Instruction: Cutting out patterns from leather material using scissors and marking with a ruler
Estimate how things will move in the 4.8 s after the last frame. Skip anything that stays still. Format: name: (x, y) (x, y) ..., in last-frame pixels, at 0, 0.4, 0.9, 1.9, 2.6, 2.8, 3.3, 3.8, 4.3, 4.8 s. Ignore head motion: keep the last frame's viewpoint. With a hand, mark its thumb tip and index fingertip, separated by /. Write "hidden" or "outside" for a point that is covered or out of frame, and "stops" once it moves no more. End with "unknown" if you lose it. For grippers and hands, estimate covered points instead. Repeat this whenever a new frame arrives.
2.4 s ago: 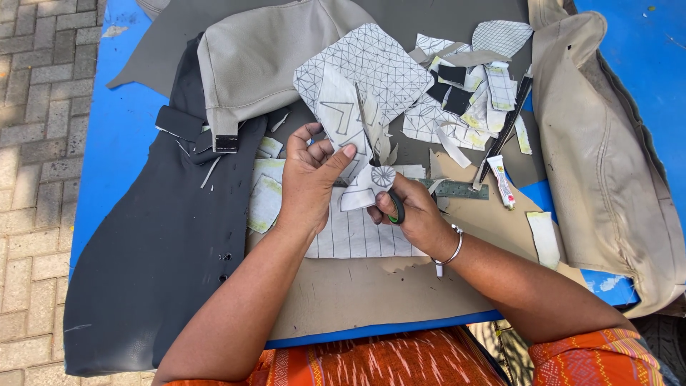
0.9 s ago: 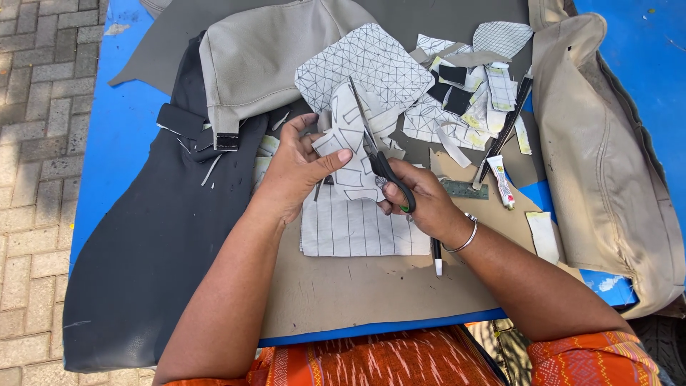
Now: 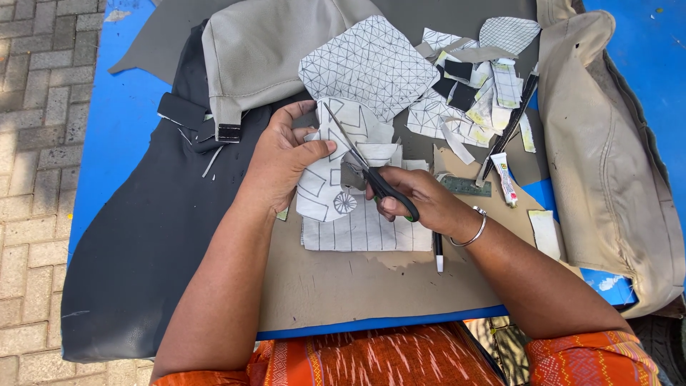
black-handled scissors: (368, 172) (368, 173) (365, 175) (364, 176) (385, 141) (370, 152) (365, 168) (366, 170) (365, 166) (364, 164)
white leather piece with drawn shapes: (338, 159) (337, 160) (335, 161) (333, 163) (352, 118) (328, 109) (337, 127) (349, 123) stops
left hand: (335, 145)/(315, 107) (335, 149)/(312, 104) (335, 151)/(313, 104) (333, 159)/(312, 104) (330, 133)/(295, 92) (298, 108)/(282, 86) (332, 134)/(318, 100) (333, 141)/(318, 109) (338, 143)/(319, 114) (338, 142)/(324, 117)
right hand: (382, 199)/(369, 193) (382, 201)/(369, 194) (381, 202)/(367, 198) (379, 207)/(373, 202) (387, 168)/(375, 165) (379, 181)/(366, 179) (380, 196)/(364, 196) (383, 197)/(367, 196) (378, 196)/(369, 199) (376, 193)/(368, 199)

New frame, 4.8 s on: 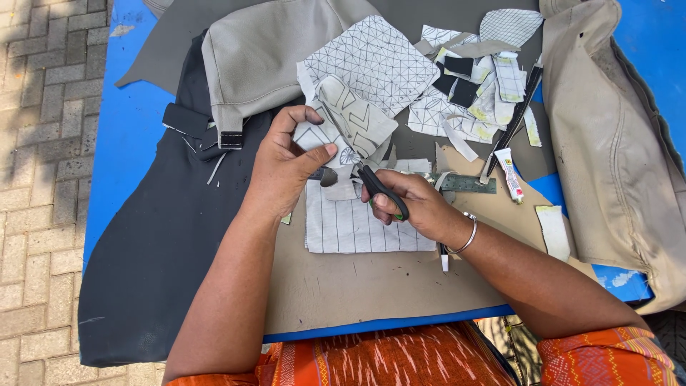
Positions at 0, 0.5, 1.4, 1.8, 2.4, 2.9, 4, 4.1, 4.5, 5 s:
black-handled scissors: (361, 166) (368, 162) (369, 165) (366, 165) (367, 164) (368, 160) (390, 128) (380, 136) (345, 185) (364, 160)
white leather piece with drawn shapes: (345, 124) (350, 121) (351, 129) (351, 131) (353, 135) (308, 118) (318, 74) (334, 90) (302, 101) (297, 116)
left hand: (334, 145)/(320, 121) (346, 149)/(332, 125) (340, 155)/(327, 129) (342, 163)/(333, 135) (347, 169)/(339, 140) (286, 121)/(243, 88) (290, 53)/(278, 49) (305, 87)/(296, 84) (259, 103)/(265, 110) (254, 120)/(259, 113)
right hand: (374, 195)/(367, 201) (378, 188)/(365, 195) (375, 195)/(372, 198) (374, 195)/(369, 200) (374, 193)/(371, 197) (365, 199)/(359, 172) (380, 180)/(379, 139) (375, 186)/(368, 147) (355, 202)/(344, 216) (374, 184)/(349, 183)

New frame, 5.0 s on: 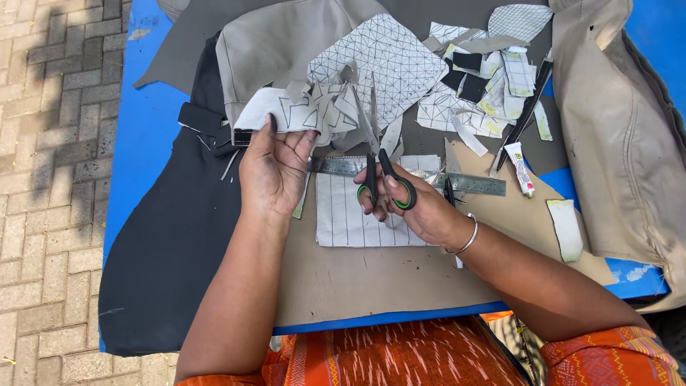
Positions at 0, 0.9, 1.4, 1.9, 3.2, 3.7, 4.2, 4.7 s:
black-handled scissors: (376, 153) (381, 150) (368, 172) (369, 166) (370, 164) (373, 162) (368, 175) (370, 170)
white leather piece with drawn shapes: (311, 112) (332, 115) (343, 122) (336, 124) (343, 125) (346, 130) (348, 135) (346, 149)
left hand: (269, 115)/(274, 109) (327, 136)/(327, 130) (334, 131)/(318, 119) (338, 131)/(326, 124) (359, 147)/(340, 128) (365, 152)/(348, 131) (263, 107)/(258, 101) (346, 141)/(329, 125)
right hand: (387, 176)/(362, 177) (382, 177)/(378, 181) (373, 199)/(368, 199) (376, 194)/(369, 196) (375, 193)/(370, 197) (379, 192)/(373, 197) (374, 207)/(373, 198) (374, 202)/(371, 192)

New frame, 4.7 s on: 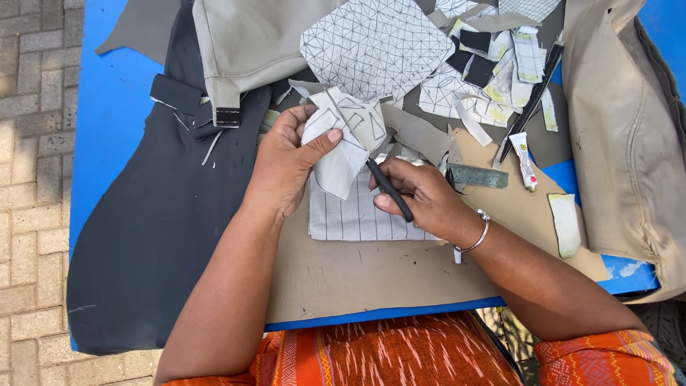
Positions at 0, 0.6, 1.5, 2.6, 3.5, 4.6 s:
white leather piece with drawn shapes: (343, 137) (347, 136) (346, 145) (347, 141) (360, 133) (365, 137)
left hand: (344, 129)/(324, 109) (343, 128)/(330, 114) (346, 140)/(332, 130) (351, 142)/(332, 126) (363, 138)/(350, 128) (366, 145)/(356, 137)
right hand: (373, 198)/(369, 186) (382, 182)/(363, 190) (380, 186)/(378, 197) (376, 194)/(372, 200) (372, 187)/(366, 198) (373, 187)/(365, 196)

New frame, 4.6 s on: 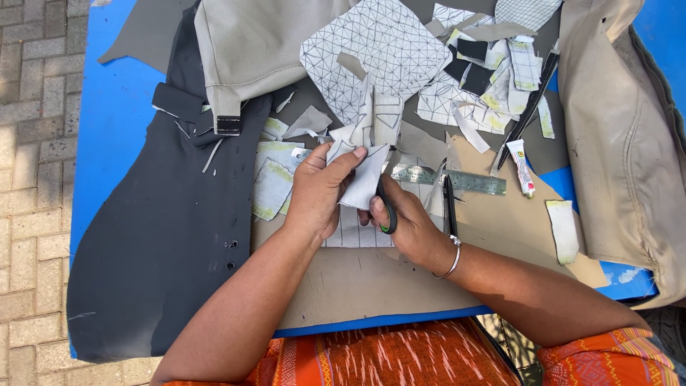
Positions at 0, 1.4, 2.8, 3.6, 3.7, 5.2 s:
black-handled scissors: (376, 166) (377, 160) (367, 169) (396, 142) (398, 141) (392, 131)
white leather piece with drawn shapes: (364, 145) (365, 144) (340, 153) (363, 132) (368, 127) (269, 136)
left hand: (365, 152)/(356, 144) (370, 153)/(357, 142) (344, 142)/(330, 127) (342, 141)/(330, 123) (341, 146)/(331, 127) (336, 146)/(291, 103)
right hand: (372, 194)/(365, 202) (376, 188)/(368, 192) (377, 202)/(366, 204) (395, 177)/(386, 174) (396, 175)/(386, 170) (388, 176)/(386, 138)

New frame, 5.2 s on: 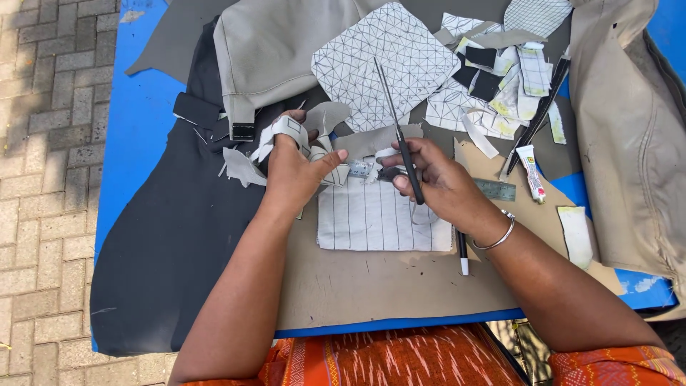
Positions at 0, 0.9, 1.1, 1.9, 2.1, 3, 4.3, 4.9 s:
black-handled scissors: (400, 136) (437, 130) (437, 129) (439, 114) (451, 108) (451, 101) (445, 131) (471, 111)
white leather piece with drawn shapes: (281, 142) (364, 178) (365, 173) (348, 146) (348, 146) (249, 140) (612, 64) (531, 83)
left hand: (346, 151)/(303, 110) (335, 130)/(337, 115) (296, 111)/(309, 112) (346, 139)/(275, 81) (366, 165)/(359, 137) (374, 168)/(347, 115) outside (410, 174)/(411, 120)
right hand: (395, 180)/(394, 143) (401, 177)/(414, 146) (405, 174)/(418, 142) (422, 152)/(428, 121) (432, 144)/(423, 125) (427, 144)/(442, 114) (467, 147)/(458, 143) (482, 137)/(485, 124)

